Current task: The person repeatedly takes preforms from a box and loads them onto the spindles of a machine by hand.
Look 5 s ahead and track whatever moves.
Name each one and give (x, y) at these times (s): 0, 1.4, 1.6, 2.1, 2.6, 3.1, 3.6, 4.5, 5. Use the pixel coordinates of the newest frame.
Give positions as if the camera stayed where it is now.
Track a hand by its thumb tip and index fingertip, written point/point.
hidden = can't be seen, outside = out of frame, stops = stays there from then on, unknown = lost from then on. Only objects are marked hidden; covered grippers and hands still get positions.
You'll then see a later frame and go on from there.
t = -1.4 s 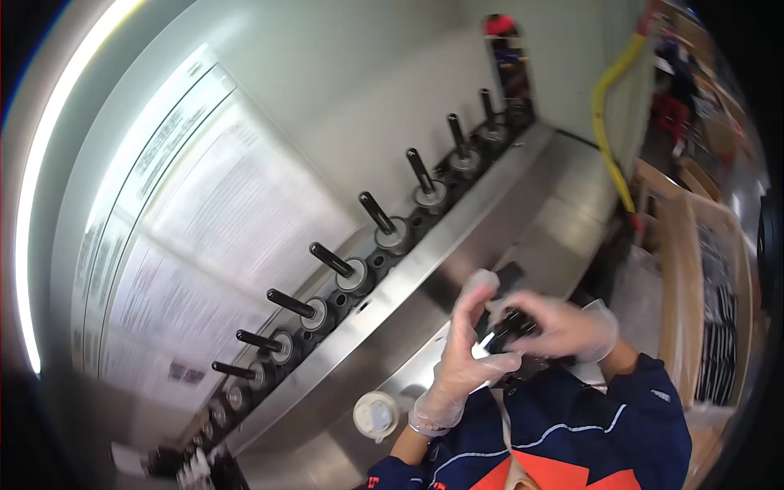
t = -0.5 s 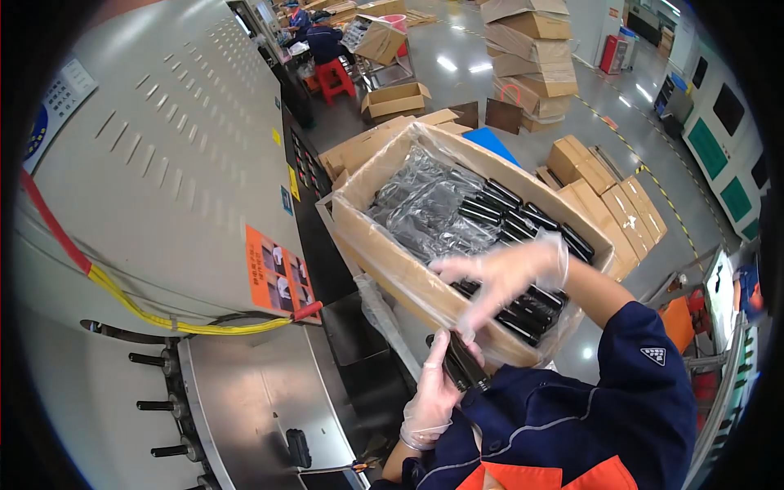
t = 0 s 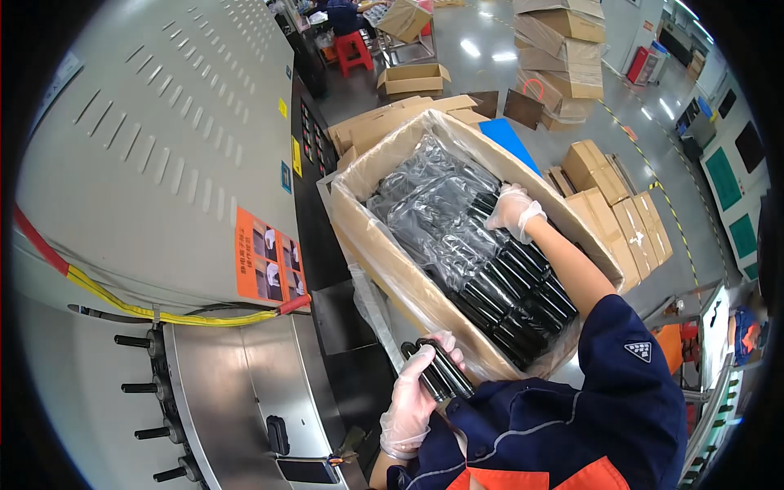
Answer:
bunch of black preforms: (439, 370) (435, 383) (431, 388) (421, 400) (386, 442) outside outside hidden hidden
bunch of black preforms: (486, 209) (470, 218) (472, 218) (447, 212) (422, 224) (283, 400) (285, 396) (289, 391) (278, 410)
left hand: (429, 347)/(442, 339) (423, 362)/(435, 352) (418, 368)/(430, 357) (408, 383)/(418, 370) (381, 431)/(400, 417) outside unknown
right hand: (492, 226)/(508, 195) (473, 213)/(490, 209) (465, 214)/(472, 205) (454, 223)/(461, 215) (415, 200)/(405, 202) (272, 375)/(271, 377) (276, 374)/(275, 374) (280, 374)/(280, 370) (270, 395)/(267, 390)

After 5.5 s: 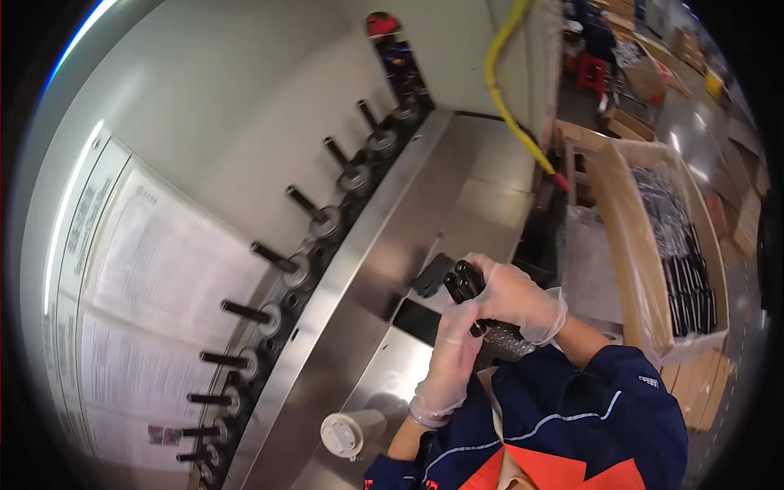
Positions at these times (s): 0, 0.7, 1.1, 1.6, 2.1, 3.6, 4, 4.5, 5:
bunch of black preforms: (466, 289) (638, 257) (662, 265) (663, 279) (664, 274) (621, 277) (557, 289) (314, 454) (181, 478)
bunch of black preforms: hidden (701, 236) (701, 236) (701, 236) (682, 232) (676, 242) (678, 172) (252, 331) (222, 359)
left hand: (473, 307)/(474, 282) (645, 270)/(637, 255) (662, 264)/(660, 258) (672, 275)/(667, 271) (671, 270)/(666, 260) (632, 273)/(628, 259) (573, 295)/(568, 269) (339, 448)/(311, 437) (184, 467)/(174, 470)
right hand: (464, 312)/(467, 266) (638, 285)/(640, 255) (682, 256)/(674, 255) (691, 237)/(683, 236) (689, 234)/(689, 233) (684, 240)/(679, 237) (671, 170)/(667, 158) (257, 350)/(239, 320) (228, 366)/(206, 345)

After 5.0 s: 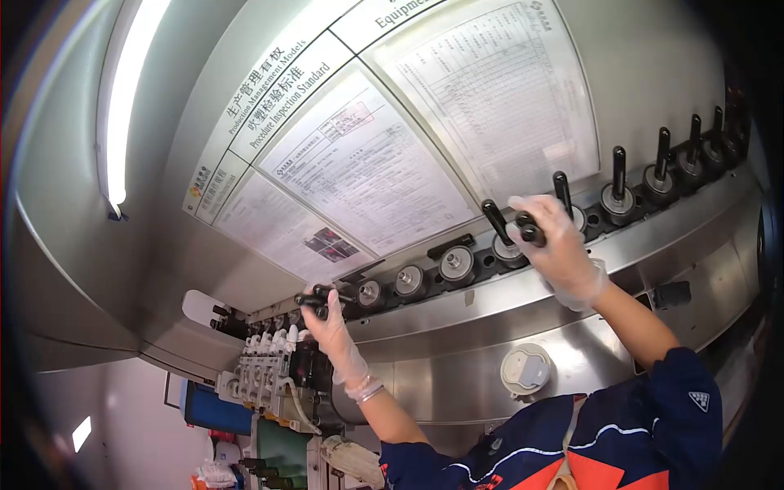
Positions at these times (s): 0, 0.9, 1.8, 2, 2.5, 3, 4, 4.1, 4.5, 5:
bunch of black preforms: (528, 228) (381, 268) hidden hidden hidden hidden hidden hidden hidden hidden
left hand: (334, 293)/(318, 288) (327, 288)/(320, 287) (281, 290)/(277, 296) (266, 335)/(264, 331) (582, 321)/(580, 302) unknown
right hand: (515, 236)/(513, 200) (374, 283)/(400, 264) (675, 313)/(690, 302) (634, 356)/(664, 339) (626, 339)/(655, 327) unknown

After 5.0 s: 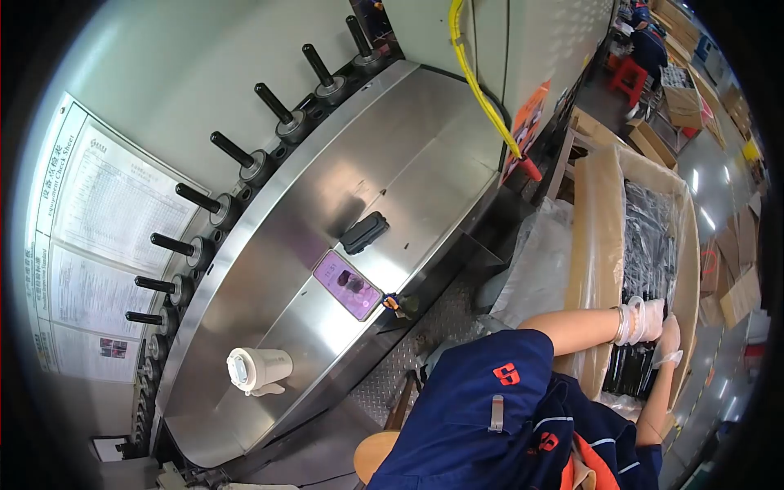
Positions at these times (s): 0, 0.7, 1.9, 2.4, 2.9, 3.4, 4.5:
bunch of black preforms: (649, 316) (656, 270) (238, 346) (126, 357) (122, 370) (118, 388) hidden
bunch of black preforms: (657, 321) (651, 316) (499, 219) (470, 202) (477, 200) (471, 202) (466, 206)
left hand: (646, 331)/(643, 328) (663, 270)/(661, 264) (279, 351)/(264, 331) (131, 348)/(125, 349) (126, 359)/(127, 359) (115, 376)/(120, 377) unknown
right hand: (656, 322)/(667, 315) (672, 313)/(665, 295) (457, 224)/(462, 210) (447, 200)/(444, 200) (455, 196)/(451, 198) (449, 198)/(449, 200) (442, 201)/(442, 207)

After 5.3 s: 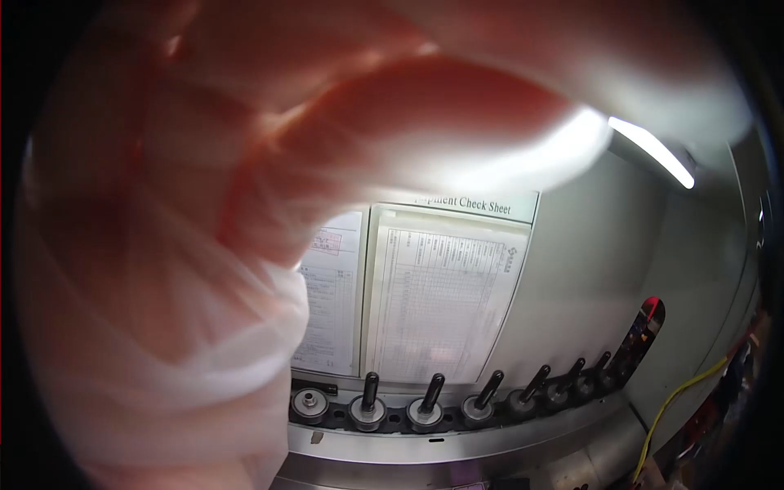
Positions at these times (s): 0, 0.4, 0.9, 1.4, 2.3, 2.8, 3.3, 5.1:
bunch of black preforms: outside outside (525, 451) (314, 377) (230, 366) (245, 360) (241, 379) hidden

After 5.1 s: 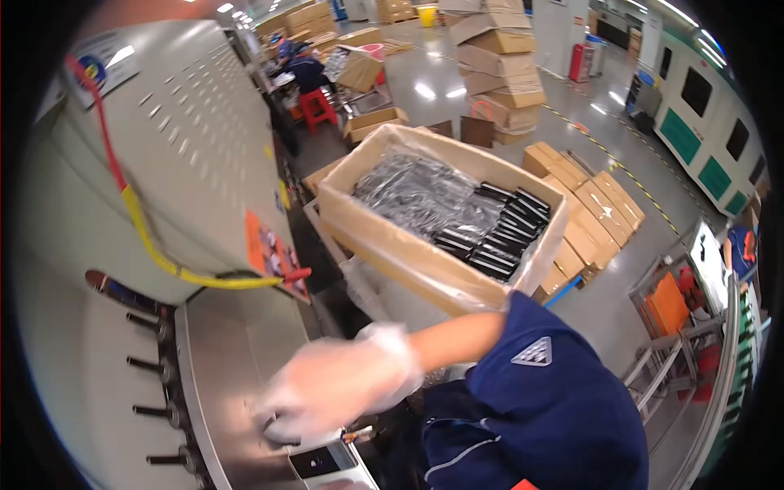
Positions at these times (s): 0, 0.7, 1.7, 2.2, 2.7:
bunch of black preforms: (454, 243) (476, 200) (472, 186) (455, 148) (433, 196)
bunch of black preforms: (492, 261) (492, 261) (492, 261) (475, 262) (499, 237)
left hand: (352, 489)/(362, 472) (453, 245)/(467, 229) (447, 243)/(452, 238) (457, 194)/(449, 193) (447, 209)/(434, 196)
right hand: (316, 385)/(328, 375) (532, 205)/(531, 203) (518, 216)/(517, 213) (487, 271)/(489, 272) (503, 248)/(501, 233)

